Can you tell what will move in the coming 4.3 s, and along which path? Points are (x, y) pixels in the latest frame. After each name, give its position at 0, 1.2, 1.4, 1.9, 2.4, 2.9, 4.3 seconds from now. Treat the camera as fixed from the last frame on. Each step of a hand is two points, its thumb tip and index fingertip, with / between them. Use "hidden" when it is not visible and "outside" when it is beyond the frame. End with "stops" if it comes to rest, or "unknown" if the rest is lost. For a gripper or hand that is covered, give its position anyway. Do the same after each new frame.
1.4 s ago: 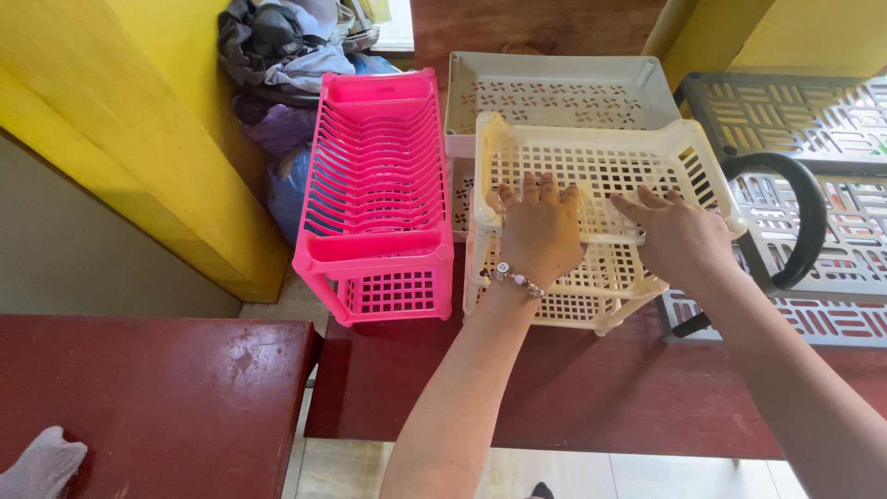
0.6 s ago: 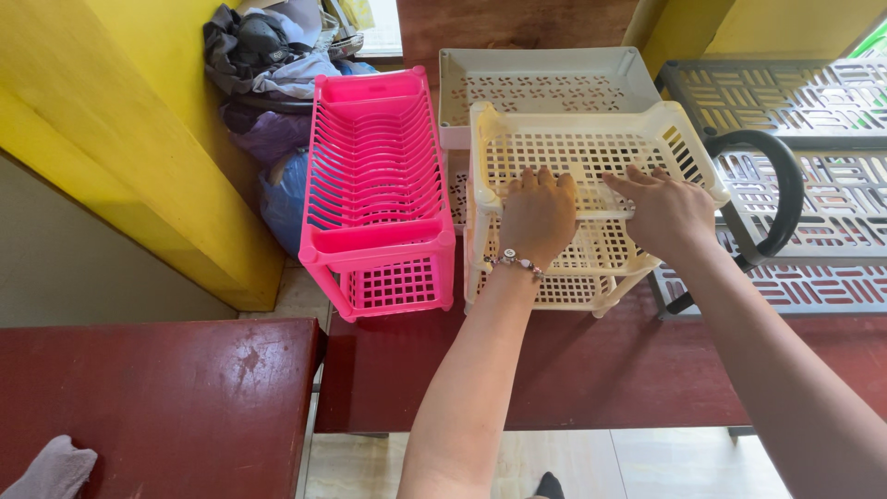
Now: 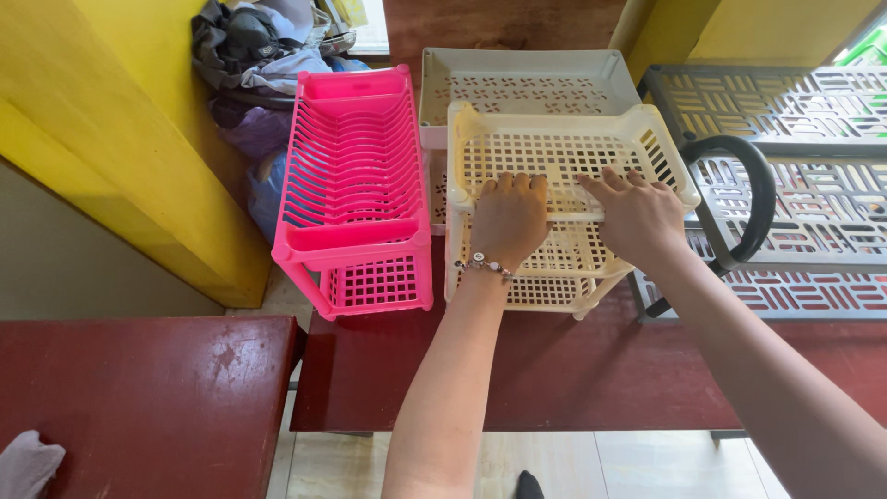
cream plastic tiered rack: (557, 238) (560, 233) (560, 232) (546, 236) (543, 228) (560, 228) (386, 425)
cream plastic lattice tray: (565, 162) (573, 161) (577, 161) (561, 166) (563, 165) (577, 163) (305, 374)
left hand: (537, 206)/(534, 193) (552, 216)/(541, 193) (554, 213)/(541, 191) (515, 194)/(510, 158) (467, 183)/(476, 192) (479, 183)/(491, 200) outside
right hand: (613, 221)/(583, 175) (607, 223)/(592, 197) (607, 227)/(592, 198) (585, 234)/(588, 190) (653, 185)/(674, 155) (662, 190)/(679, 143) (462, 206)/(447, 206)

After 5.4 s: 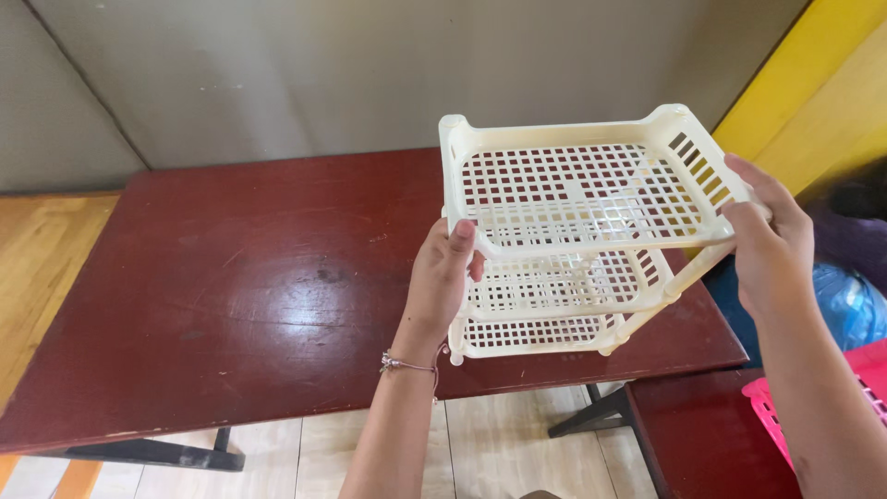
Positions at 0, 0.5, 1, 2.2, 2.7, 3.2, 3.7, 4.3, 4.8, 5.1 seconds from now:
cream plastic lattice tray: (579, 189) (586, 176) (583, 178) (586, 175) (589, 178) (579, 172) stops
left hand: (466, 217)/(484, 234) (472, 230)/(463, 232) (465, 228)/(469, 231) (458, 214)/(485, 226) (596, 236)/(570, 191) (715, 237)/(690, 222) (710, 236)/(684, 229) (715, 230)/(689, 230) (653, 223)/(655, 232) (686, 236)/(681, 232)
right hand: (729, 205)/(727, 161) (699, 187)/(708, 166) (520, 238)/(494, 208) (514, 243)/(507, 210) (782, 178)/(798, 161) (780, 201)/(717, 179) (803, 204)/(735, 193) (800, 204)/(726, 197) (806, 205)/(716, 238) (791, 203)/(715, 184)

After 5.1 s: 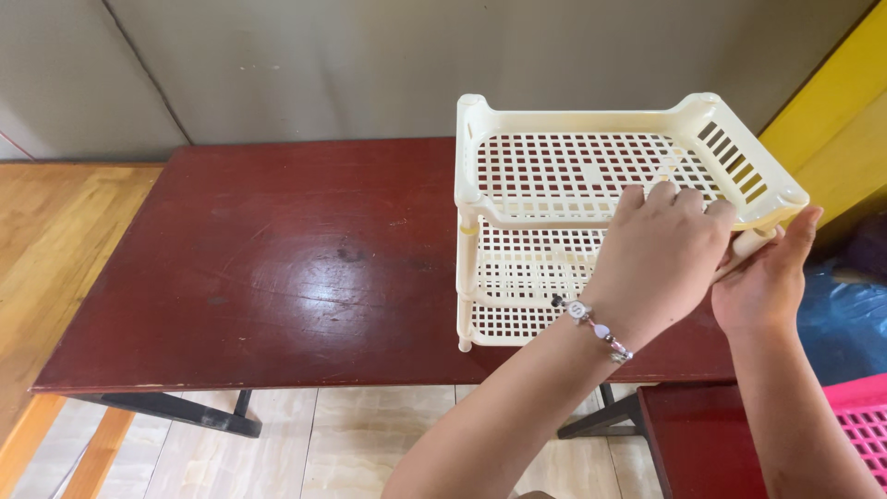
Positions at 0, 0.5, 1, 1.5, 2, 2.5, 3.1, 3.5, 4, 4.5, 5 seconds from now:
cream plastic tiered rack: (571, 258) (564, 245) (558, 240) (581, 244) (560, 233) (513, 226) (511, 231) (528, 237) (541, 248) stops
cream plastic lattice tray: (603, 169) (594, 158) (591, 157) (603, 135) (582, 131) (537, 137) (536, 141) (547, 151) (559, 158) stops
left hand: (707, 243)/(703, 239) (692, 241)/(687, 238) (595, 221)/(619, 219) (564, 175)/(570, 180) (483, 165)/(488, 130) (562, 240)/(561, 246) (451, 215)/(465, 239) (443, 220)/(453, 222) (444, 215)/(462, 206) (432, 205)/(460, 221) (435, 199)/(449, 243)
right hand: (825, 220)/(746, 195) (799, 217)/(708, 219) (760, 174)/(747, 171) (748, 187)/(748, 181) (641, 228)/(661, 221) (601, 226)/(586, 220) (592, 195)/(578, 178) (592, 214)/(583, 199) (598, 224)/(588, 207) (600, 217)/(595, 197) (606, 217)/(599, 198)

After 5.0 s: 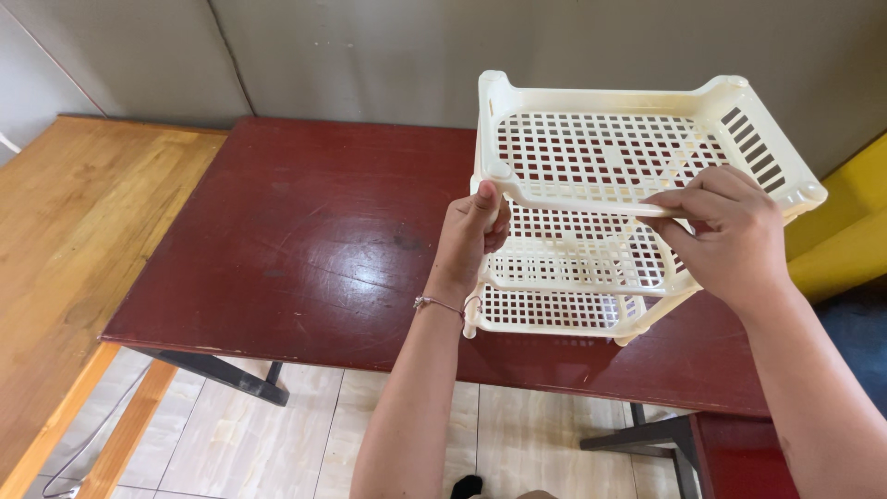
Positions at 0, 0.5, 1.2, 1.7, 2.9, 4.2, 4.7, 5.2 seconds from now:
cream plastic tiered rack: (585, 247) (582, 243) (596, 239) (603, 241) (594, 244) (624, 264) (654, 269) (676, 257)
cream plastic lattice tray: (624, 151) (614, 152) (621, 148) (674, 160) (678, 158) (664, 149) (625, 127) (481, 133)
cream plastic tube post: hidden hidden (478, 222) (511, 226) (516, 231) (532, 267) (556, 254) (581, 240)
cream plastic tube post: hidden hidden hidden (510, 132) (513, 130) (527, 174) (557, 159) (591, 142)
left hand: (481, 184)/(490, 231) (468, 172)/(491, 202) (696, 219)/(687, 213) (741, 236)/(749, 226) (744, 241)/(752, 236) (716, 213)/(718, 207) (663, 170)/(663, 162) (532, 144)/(525, 140)
right hand: (660, 221)/(654, 200) (734, 219)/(763, 182) (836, 204)/(744, 197) outside/(830, 224) outside/(833, 264) (826, 135)/(798, 133) (840, 135)/(812, 147) outside

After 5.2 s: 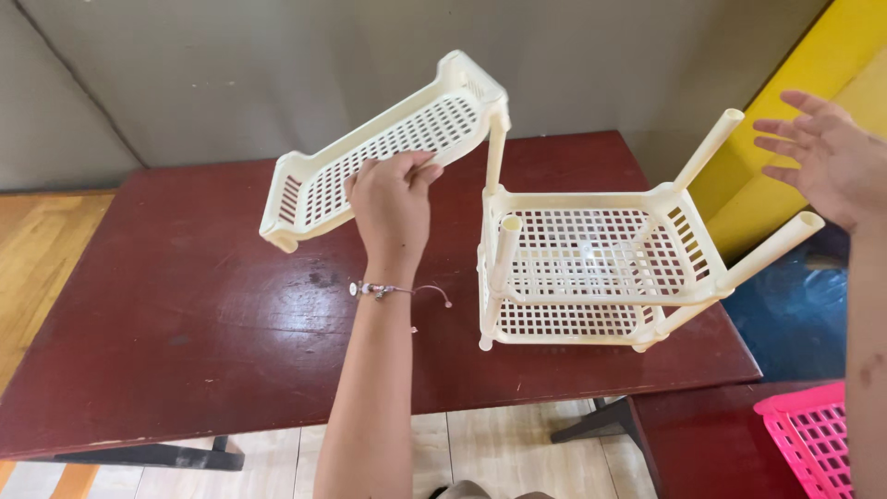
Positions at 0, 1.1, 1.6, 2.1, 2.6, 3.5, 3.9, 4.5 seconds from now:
cream plastic tiered rack: (596, 256) (585, 240) (490, 194) (561, 223) (565, 223) (574, 229) (569, 233) (552, 229)
cream plastic lattice tray: (384, 159) (366, 243) stops
cream plastic tube post: (504, 255) (549, 271) (466, 219) (494, 229) (492, 228) (508, 207) (435, 202) (383, 260)
cream plastic tube post: (495, 155) (514, 150) (430, 111) (477, 134) stops
cream plastic tube post: (707, 150) (737, 140) (631, 107) (680, 125) (678, 126) (672, 131) stops
left hand: (436, 166)/(429, 163) (428, 280)/(418, 253) (510, 248)/(509, 224) (531, 229)/(528, 252) (528, 227)/(525, 251) (556, 212)/(541, 236) (426, 193)/(433, 187) (378, 262)/(377, 262)
right hand: (807, 121)/(789, 103) (789, 221)/(803, 221) (637, 251)/(658, 216) (525, 284)/(521, 258) (514, 281)/(514, 243) (515, 282)/(512, 254) (506, 275)/(496, 251) (506, 280)/(495, 251)

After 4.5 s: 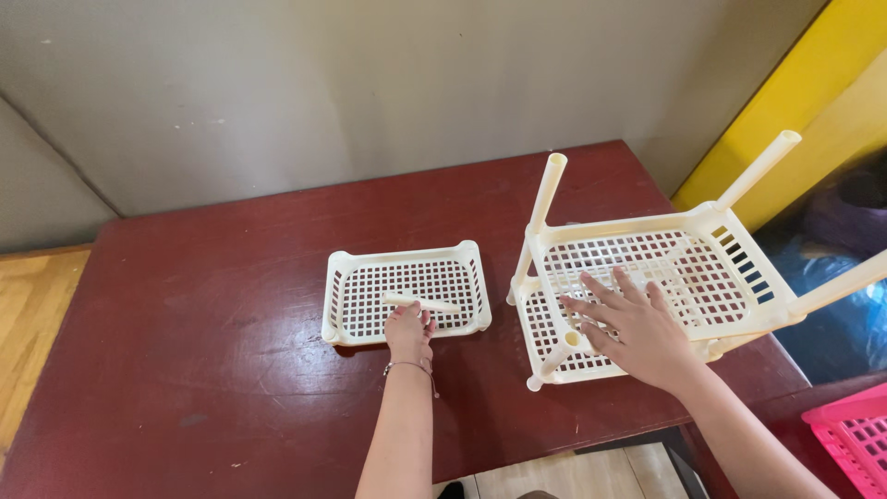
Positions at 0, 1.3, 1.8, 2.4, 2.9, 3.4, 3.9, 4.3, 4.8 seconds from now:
cream plastic tube post: (421, 302) (434, 274) stops
cream plastic tube post: (546, 191) (550, 191) (550, 188) (550, 185) (478, 173) (440, 270) stops
left hand: (416, 305)/(413, 304) (552, 205)/(550, 190) (557, 202)/(539, 200) (558, 199)/(542, 192) (489, 178)/(476, 177) (429, 288)/(430, 285) (606, 260)/(586, 212) (673, 371)/(663, 282) (641, 344)/(663, 282)
right hand: (585, 330)/(565, 298) (560, 289)/(560, 253) (558, 288)/(559, 251) (557, 289)/(558, 249) (559, 289)/(560, 249) (565, 289)/(565, 247) (681, 243)/(702, 218) (731, 180)/(783, 169) (720, 157)/(726, 165)

